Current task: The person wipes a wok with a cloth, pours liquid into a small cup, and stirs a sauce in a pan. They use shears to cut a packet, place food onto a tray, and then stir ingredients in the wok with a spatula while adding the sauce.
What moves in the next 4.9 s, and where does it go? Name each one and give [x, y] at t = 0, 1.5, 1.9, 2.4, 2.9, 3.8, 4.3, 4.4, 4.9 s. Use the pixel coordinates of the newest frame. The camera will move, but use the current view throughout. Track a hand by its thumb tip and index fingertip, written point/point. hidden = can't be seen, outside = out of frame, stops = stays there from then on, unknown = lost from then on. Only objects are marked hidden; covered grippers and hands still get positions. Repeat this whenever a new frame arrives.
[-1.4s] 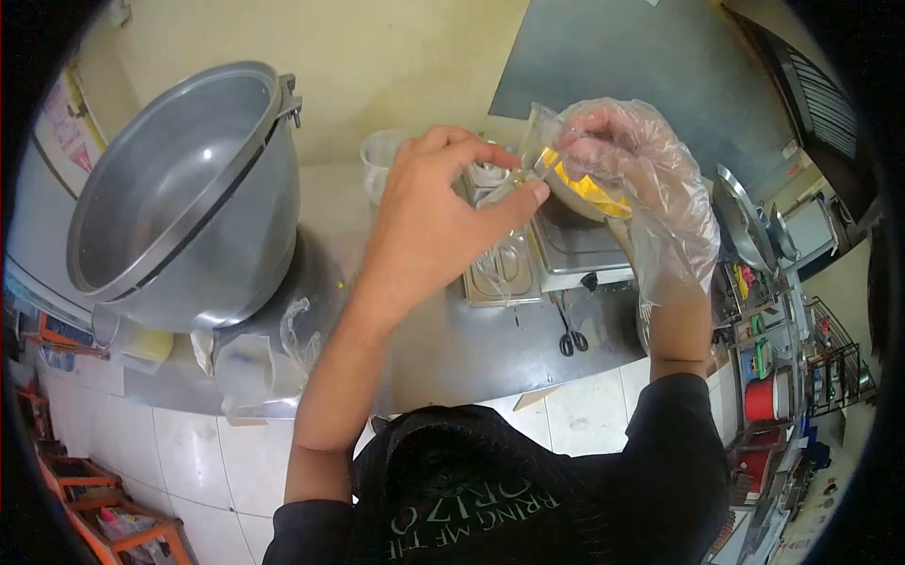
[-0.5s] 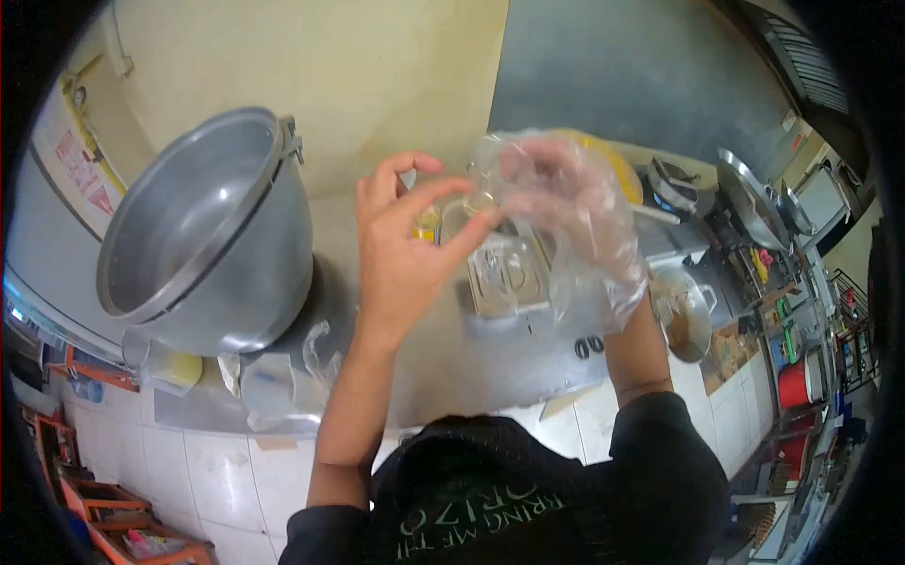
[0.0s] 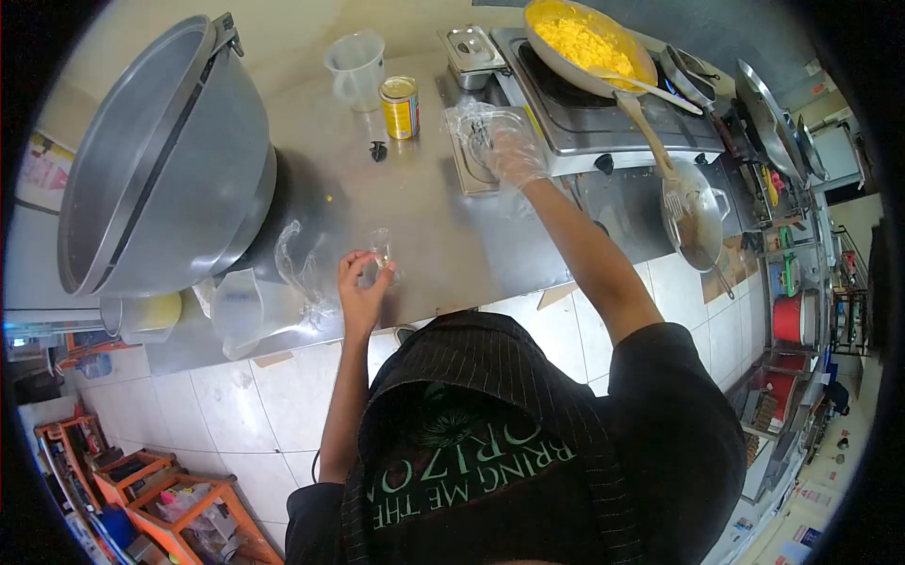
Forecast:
clear plastic double-ended measuring cup: [379, 257] [376, 286] [418, 266] [396, 257] [391, 264] [448, 243] [457, 242] stops
steel lid with plastic wrap: [485, 147] [401, 236] stops
square steel oil container: [488, 158] [504, 145] [500, 145] [491, 149] [495, 166] [544, 170] stops
left hand: [391, 268]/[378, 258] [393, 298]/[377, 286] [431, 276]/[418, 262] [414, 261]/[400, 250] [405, 275]/[390, 262] [453, 254]/[446, 232] [461, 252]/[454, 233] stops
right hand: [485, 150]/[497, 138] [546, 153]/[542, 159] [523, 159]/[520, 161] [522, 170]/[516, 159] [539, 188]/[533, 181] [598, 193]/[590, 188] [605, 197]/[599, 186] [605, 196]/[599, 184] [600, 189]/[601, 179]

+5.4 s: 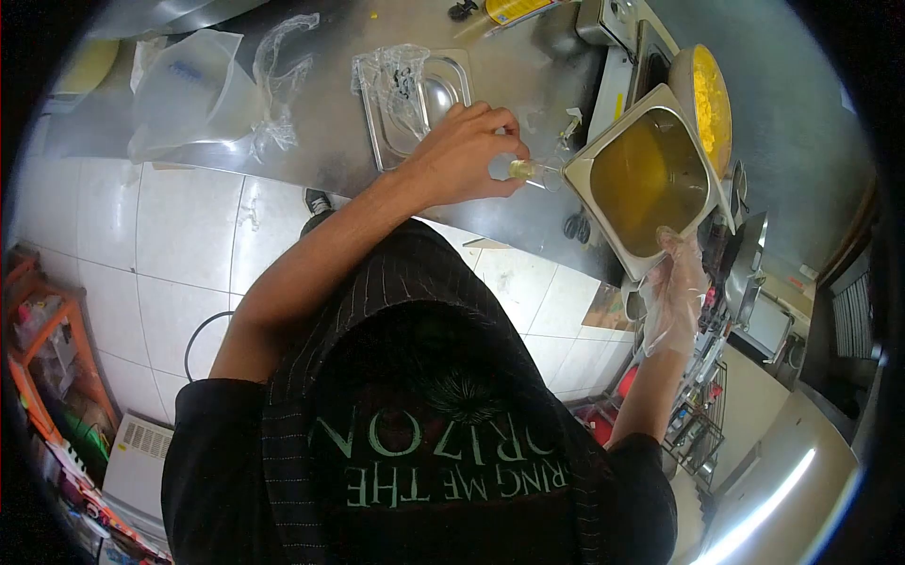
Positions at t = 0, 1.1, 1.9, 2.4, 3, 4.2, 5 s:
clear plastic double-ended measuring cup: [523, 171] [719, 25] [786, 55] hidden hidden [522, 186] [525, 183]
square steel oil container: [645, 181] [599, 167] [623, 181] [628, 178] [620, 183] [639, 211] [640, 207]
left hand: [515, 182]/[519, 161] [705, 35]/outside [771, 59]/outside unknown
right hand: [669, 237]/[667, 225] [608, 209]/[608, 198] [628, 226]/[626, 216] [631, 222]/[630, 216] [604, 215]/[603, 195] [650, 257]/[646, 244] [657, 259]/[657, 248]

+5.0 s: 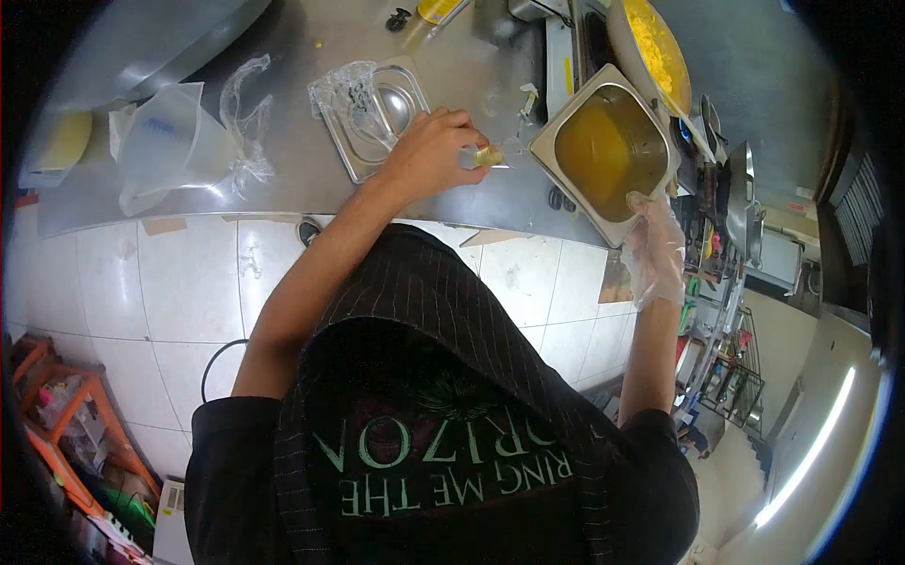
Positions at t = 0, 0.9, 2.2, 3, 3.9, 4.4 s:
clear plastic double-ended measuring cup: [488, 157] [487, 149] [371, 172] [325, 186] [325, 216] [528, 340]
steel lid with plastic wrap: [373, 116] [373, 116] [373, 116] [373, 116] [538, 52] [659, 165]
square steel oil container: [607, 153] [608, 145] [516, 110] [523, 65] stops
left hand: [479, 170]/[481, 149] [481, 162]/[481, 143] [362, 193]/[353, 168] [329, 209]/[311, 189] [326, 238]/[312, 217] [516, 349]/[520, 334]
right hand: [639, 198]/[636, 189] [640, 189]/[642, 177] [520, 139]/[521, 138] [410, 119]/[433, 94] [548, 53]/[543, 44] [562, 337]/[550, 331]

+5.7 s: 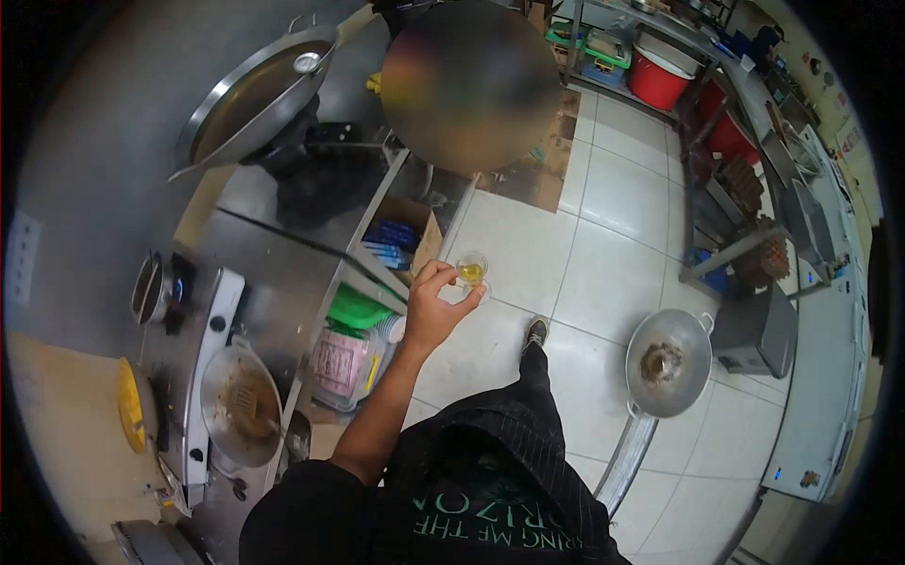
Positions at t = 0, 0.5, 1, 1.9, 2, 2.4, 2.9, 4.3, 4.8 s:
clear plastic double-ended measuring cup: [468, 274] [491, 102] [452, 45] [443, 42] stops
left hand: [479, 291]/[464, 276] [506, 106]/[492, 105] [461, 45]/[452, 46] [451, 42]/[437, 41] [459, 41]/[445, 40] [493, 29]/[488, 29] [508, 66]/[502, 69] [556, 135]/[550, 138] [457, 165]/[480, 180]
right hand: [561, 496]/[562, 499] [656, 177]/[657, 191] [622, 143]/[622, 152] outside outside outside outside [490, 2]/[482, 1] [495, 116]/[491, 119]

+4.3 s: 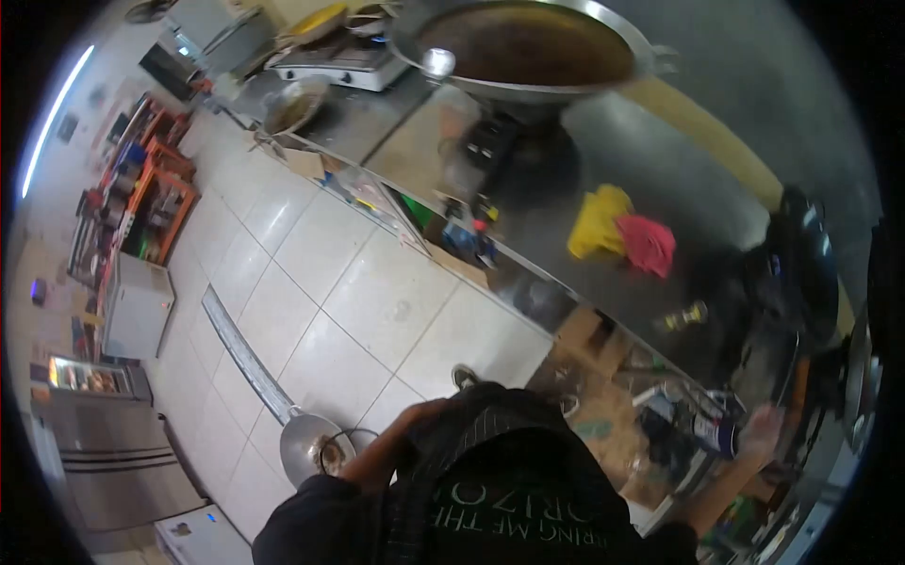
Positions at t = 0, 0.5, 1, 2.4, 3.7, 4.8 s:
left hand: [449, 415]/[458, 410] [375, 264]/[368, 287] [282, 302]/[287, 319] [334, 51]/[341, 56] [348, 40]/[344, 49] [339, 41]/[334, 51]
right hand: [765, 416]/[769, 403] [497, 349]/[506, 346] [316, 155]/[324, 159] outside/[378, 2] [359, 71]/[371, 69] [349, 89]/[342, 90]

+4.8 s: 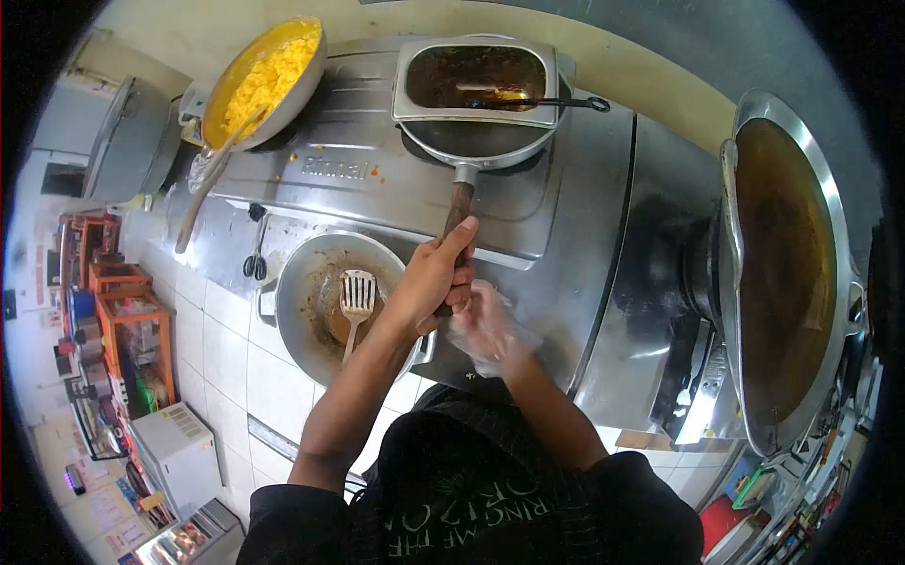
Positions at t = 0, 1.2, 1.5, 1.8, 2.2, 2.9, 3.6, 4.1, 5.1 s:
clear plastic double-ended measuring cup: [782, 413] [782, 413] [782, 413] [782, 413] [782, 413] [782, 413] [830, 438] [858, 376] hidden
small saucepan with dark handle: [478, 107] outside outside outside [750, 523] [812, 472] [832, 422] [823, 406] [812, 401]
rectangular steel sauce container: [475, 82] [602, 506] [657, 516] [702, 510] [747, 471] [794, 408] [813, 369] [810, 373] [803, 377]
left hand: [470, 219]/[467, 255] [518, 559]/outside outside [646, 553]/[632, 557] [703, 510]/[691, 515] [764, 467]/[755, 476] [792, 423]/[784, 432] [787, 420]/[779, 428] [775, 429]/[769, 431]
right hand: [470, 278]/[458, 286] [606, 547]/[603, 541] outside/[614, 564] outside outside [774, 449]/[778, 443] [828, 441]/[829, 435] [854, 385]/[857, 379] unknown

